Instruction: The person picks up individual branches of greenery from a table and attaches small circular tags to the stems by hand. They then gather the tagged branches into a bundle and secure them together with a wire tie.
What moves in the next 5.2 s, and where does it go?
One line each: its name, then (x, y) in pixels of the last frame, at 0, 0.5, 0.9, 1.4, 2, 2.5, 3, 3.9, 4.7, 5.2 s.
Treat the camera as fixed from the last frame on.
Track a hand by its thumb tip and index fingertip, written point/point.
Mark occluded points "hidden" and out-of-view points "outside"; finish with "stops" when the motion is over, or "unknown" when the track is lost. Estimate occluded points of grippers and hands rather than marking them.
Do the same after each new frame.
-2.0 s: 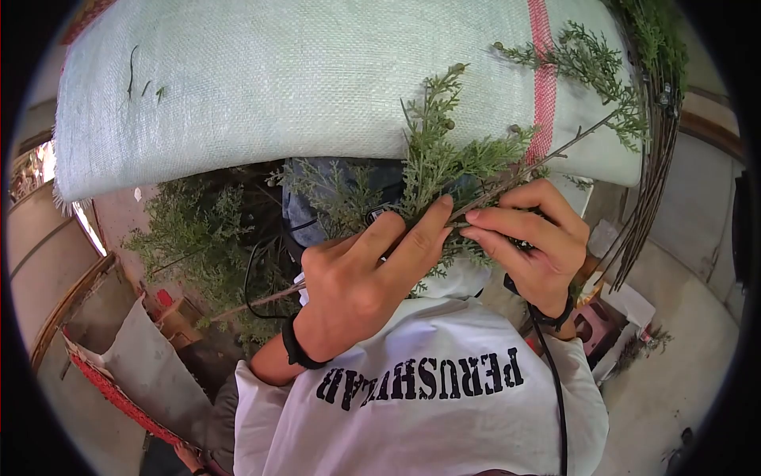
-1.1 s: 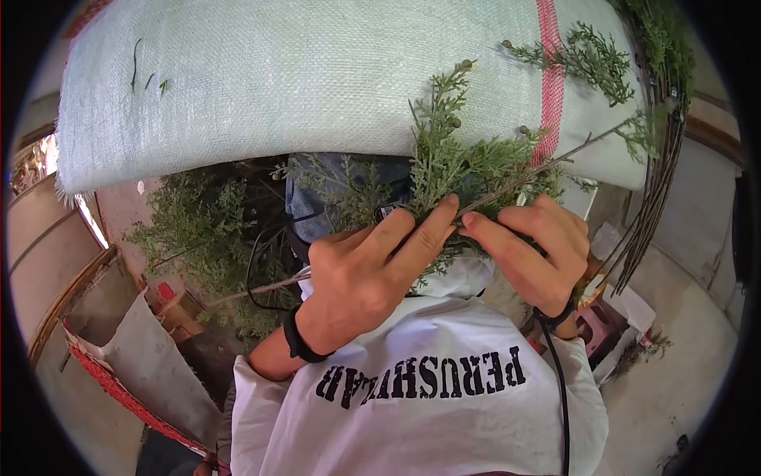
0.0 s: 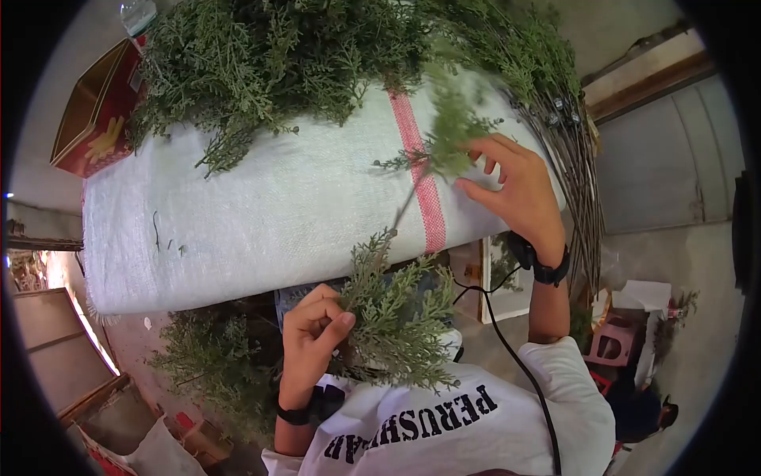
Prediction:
long artificial cypress branch with brown stem: (371, 286) (342, 274) (357, 274) (360, 277) (373, 288) (377, 288) (381, 281) (379, 283) (397, 296) (389, 309)
thin brownish cypress sprig: hidden (412, 187) (412, 187) (412, 187) (412, 187) (412, 187) (412, 187) (412, 187) (452, 145) hidden
small green cypress sprig: (416, 155) (457, 151) (484, 149) (363, 148) stops
small green cypress sprig: hidden (508, 69) (524, 91) (477, 191) (394, 273) (414, 287) (415, 284) hidden hidden hidden
left hand: (353, 320)/(344, 331) (336, 300)/(337, 309) (345, 297)/(352, 305) (347, 299)/(355, 299) (359, 303)/(369, 291) (368, 305)/(368, 291) (364, 299)/(369, 285) (373, 298)/(370, 292) (380, 331)/(383, 320) (377, 318)/(378, 307)
right hand: (466, 181)/(463, 159) (518, 88)/(510, 65) (554, 85)/(534, 62) (475, 162)/(458, 168) (393, 287)/(384, 264) (402, 291)/(397, 276) (393, 291)/(391, 273) (394, 290)/(386, 279) (452, 119)/(446, 112) (655, 222)/(641, 170)

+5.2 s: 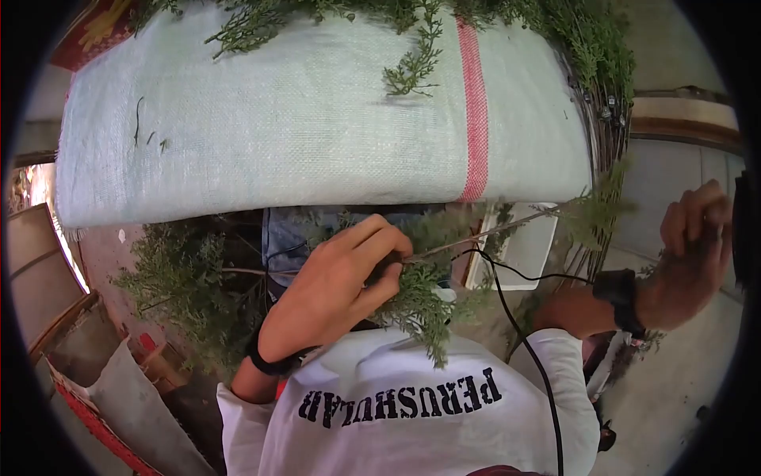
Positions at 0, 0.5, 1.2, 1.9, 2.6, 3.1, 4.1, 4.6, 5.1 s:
long artificial cypress branch with brown stem: (414, 258) (422, 259) (424, 262) (422, 257) (419, 260) (416, 260) (404, 245) (399, 221) (417, 206)
small green cypress sprig: (414, 62) (414, 62) (414, 62) (414, 62) (414, 62) (414, 62) (410, 84) (516, 121) (485, 202)
left hand: (396, 266)/(400, 253) (398, 280)/(403, 272) (411, 271)/(413, 261) (407, 266)/(408, 256) (405, 270)/(404, 259) (405, 268)/(403, 258) (393, 255)/(385, 245) (389, 236)/(387, 217) (400, 218)/(401, 198)
right hand: (708, 256)/(711, 205) (442, 255)/(436, 237) (451, 254)/(446, 243) (444, 251)/(442, 238) (442, 251)/(438, 238) (436, 255)/(430, 242) (445, 72)/(436, 44) (517, 107)/(505, 84) (477, 203)/(472, 167)

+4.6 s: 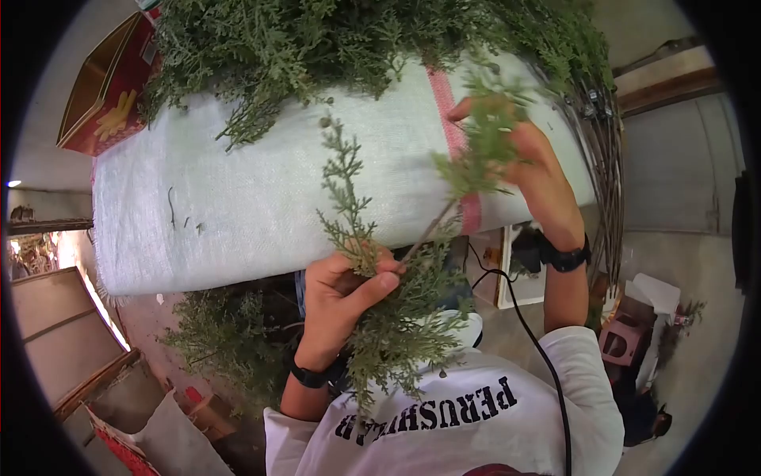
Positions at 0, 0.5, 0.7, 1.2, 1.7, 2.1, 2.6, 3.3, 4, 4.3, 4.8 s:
long artificial cypress branch with brown stem: (401, 269) (409, 257) (412, 250) (425, 244) (423, 243) (425, 244) (423, 245) (407, 242) (401, 287) (397, 271) (430, 249)
small green cypress sprig: (493, 155) (475, 236) (489, 234) (474, 237) (466, 232) (466, 237) (462, 248) (451, 239) hidden hidden hidden
small green cypress sprig: hidden hidden hidden hidden hidden hidden hidden hidden (301, 13) outside (583, 245)
left hand: (394, 282)/(390, 268) (400, 267)/(398, 251) (402, 266)/(400, 249) (410, 260)/(408, 245) (413, 258)/(410, 245) (411, 260)/(408, 244) (411, 260)/(409, 245) (402, 260)/(400, 243) (386, 299)/(388, 276) (374, 287)/(381, 272) (413, 259)/(417, 246)
right hand: (479, 152)/(467, 132) (454, 247)/(447, 217) (463, 243)/(459, 211) (453, 252)/(445, 228) (446, 243)/(443, 221) (436, 246)/(437, 226) (432, 249)/(438, 232) (419, 260)/(420, 237) (306, 26)/(280, 8) outside (546, 253)/(573, 206)

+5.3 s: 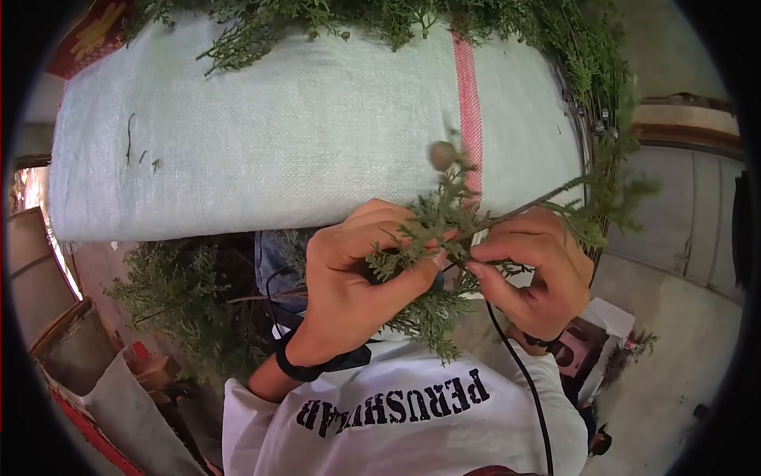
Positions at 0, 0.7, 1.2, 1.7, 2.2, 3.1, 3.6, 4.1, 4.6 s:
long artificial cypress branch with brown stem: (458, 242) (448, 245) (448, 240) (449, 239) (441, 233) (449, 289) (473, 291) (475, 277) (469, 272)
small green cypress sprig: (505, 267) (499, 257) (495, 253) hidden hidden hidden hidden hidden hidden
small green cypress sprig: hidden hidden hidden hidden hidden outside (626, 121) (529, 257) (522, 254)
left hand: (432, 262)/(434, 237) (426, 257)/(431, 242) (424, 252)/(429, 233) (424, 254)/(422, 239) (430, 251)/(427, 241) (434, 297)/(440, 284) (457, 297)/(456, 285) (458, 285)/(460, 270) (457, 285)/(453, 272)
right hand: (473, 263)/(486, 243) (470, 253)/(482, 233) (466, 248)/(479, 227) (470, 246)/(481, 226) (457, 258)/(460, 233) outside (616, 124)/(590, 85) (514, 270)/(510, 251) (507, 265)/(496, 257)

